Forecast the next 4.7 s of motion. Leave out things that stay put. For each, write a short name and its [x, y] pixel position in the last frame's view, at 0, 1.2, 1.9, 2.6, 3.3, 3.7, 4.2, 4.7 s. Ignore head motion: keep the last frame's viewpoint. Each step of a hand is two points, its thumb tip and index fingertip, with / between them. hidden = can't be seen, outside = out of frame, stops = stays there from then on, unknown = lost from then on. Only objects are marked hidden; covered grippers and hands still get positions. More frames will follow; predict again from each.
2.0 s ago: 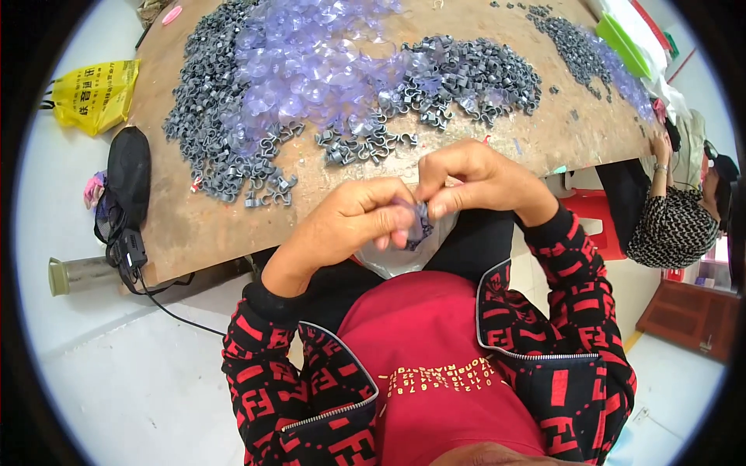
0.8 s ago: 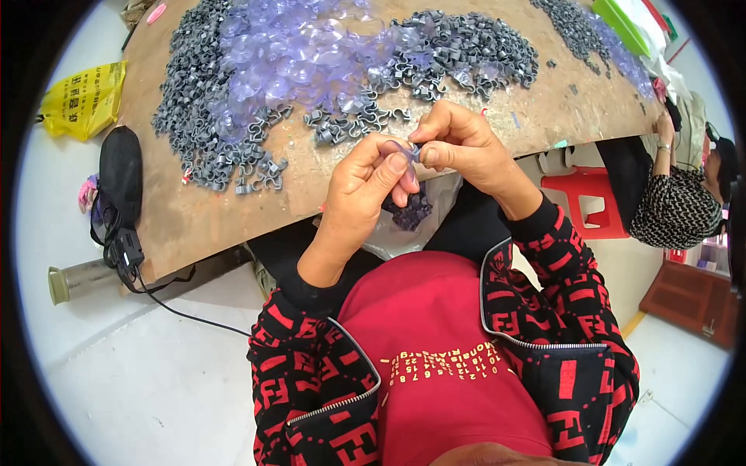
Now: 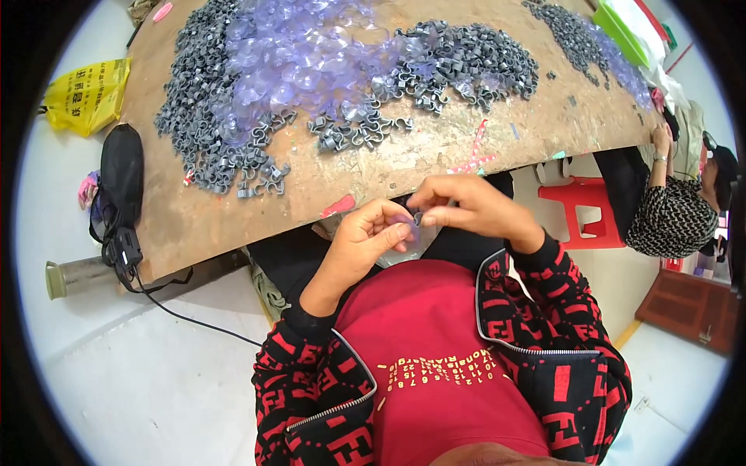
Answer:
translucent purple suction cup: hidden hidden [398, 146] [413, 155] [410, 145] [407, 143] [411, 153] [415, 157]
gray plastic clip: hidden [445, 119] [442, 132] [436, 151] [428, 143] [434, 148] [427, 153] [443, 154]
left hand: [405, 227]/[409, 219] [354, 108]/[354, 98] [399, 149]/[410, 126] [406, 159]/[413, 139] [405, 147]/[410, 134] [404, 148]/[409, 135] [410, 154]/[407, 148] [410, 156]/[420, 155]
right hand: [428, 220]/[421, 205] [446, 120]/[446, 110] [452, 138]/[446, 118] [444, 162]/[452, 136] [440, 148]/[437, 134] [443, 155]/[441, 140] [443, 155]/[432, 141] [455, 154]/[448, 136]

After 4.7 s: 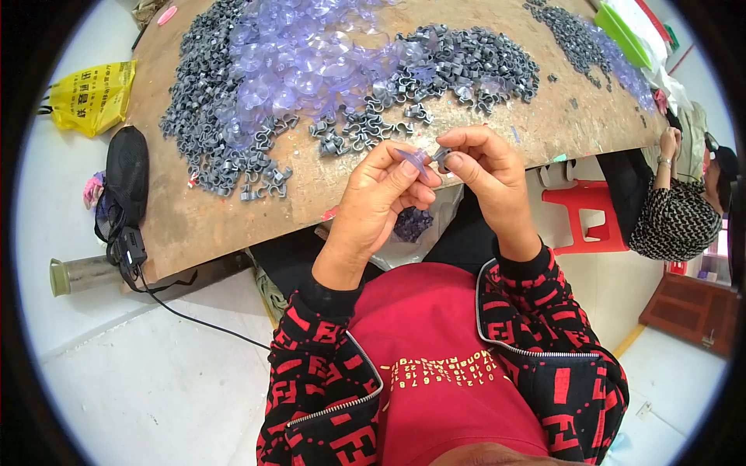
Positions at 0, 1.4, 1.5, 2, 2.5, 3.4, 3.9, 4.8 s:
translucent purple suction cup: [415, 161] [416, 163] [417, 165] [418, 164] [415, 170] [420, 198] [422, 185] [419, 184]
gray plastic clip: [442, 157] [438, 159] [439, 158] [428, 160] [425, 167] [432, 196] [433, 184] [428, 185]
left hand: [409, 159]/[420, 158] [413, 166]/[414, 154] [414, 167]/[416, 156] [412, 167]/[414, 155] [412, 173]/[413, 168] [402, 194]/[412, 183] [412, 188]/[414, 180] [411, 192]/[411, 181]
right hand: [454, 157]/[447, 139] [447, 164]/[443, 145] [447, 163]/[442, 145] [439, 165]/[439, 152] [436, 171]/[435, 158] [446, 193]/[442, 183] [439, 191]/[441, 186] [443, 182]/[439, 185]

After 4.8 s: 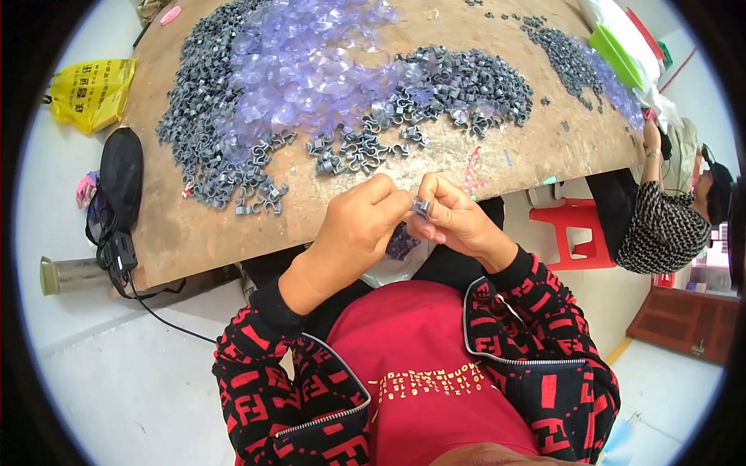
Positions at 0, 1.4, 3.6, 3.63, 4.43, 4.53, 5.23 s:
translucent purple suction cup: [414, 207] [416, 242] hidden hidden hidden hidden hidden
gray plastic clip: [422, 209] [424, 235] hidden hidden hidden hidden hidden
translucent purple suction cup: hidden hidden hidden hidden [365, 144] [373, 145] [379, 157]
gray plastic clip: hidden hidden [467, 133] [467, 133] [413, 135] [402, 134] [398, 158]
left hand: [405, 215]/[405, 204] [413, 236]/[411, 237] [380, 220]/[383, 204] [370, 202]/[372, 185] [357, 142]/[358, 141] [363, 139]/[365, 139] [366, 148]/[372, 149]
right hand: [437, 206]/[433, 209] [433, 241]/[439, 227] [474, 139]/[471, 129] [473, 140]/[471, 131] [424, 138]/[415, 118] [411, 140]/[401, 117] [404, 172]/[403, 152]

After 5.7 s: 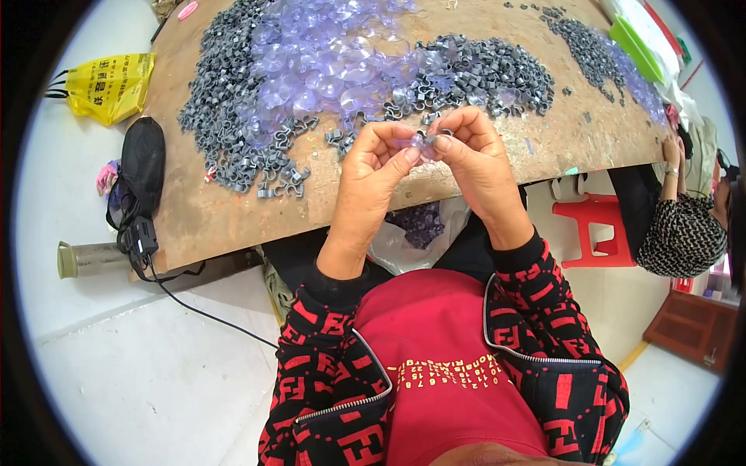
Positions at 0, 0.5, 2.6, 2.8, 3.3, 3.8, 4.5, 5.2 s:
translucent purple suction cup: [415, 147] [414, 143] [422, 159] [423, 162] [428, 172] [433, 181] [437, 186] [437, 203]
gray plastic clip: [432, 139] [438, 135] [439, 151] [439, 153] [437, 163] [444, 176] [440, 172] [449, 194]
left hand: [419, 150]/[416, 130] [414, 149]/[418, 135] [415, 159]/[426, 159] [416, 161]/[427, 163] [418, 166]/[426, 174] [426, 174]/[425, 185] [428, 180]/[426, 180] [435, 196]/[430, 200]
right hand: [440, 140]/[446, 126] [447, 144]/[447, 116] [447, 160]/[447, 143] [446, 163]/[446, 146] [445, 168]/[450, 158] [449, 190]/[448, 169] [445, 178]/[440, 170] [458, 199]/[452, 190]

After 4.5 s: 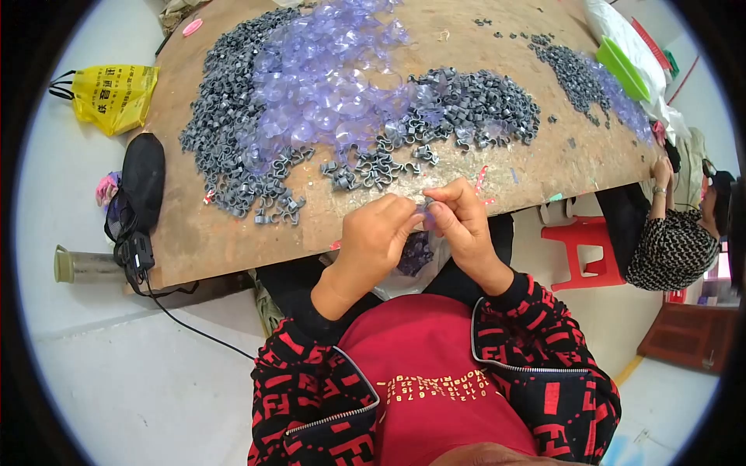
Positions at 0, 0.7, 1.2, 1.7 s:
translucent purple suction cup: [425, 217] [424, 233] [422, 226] [417, 249]
gray plastic clip: [428, 204] [436, 225] [434, 220] [430, 244]
left hand: [417, 211]/[415, 211] [422, 227]/[418, 231] [417, 225]/[415, 235] [410, 240]/[414, 247]
right hand: [433, 209]/[428, 202] [444, 230]/[439, 221] [437, 226]/[437, 218] [441, 248]/[447, 231]

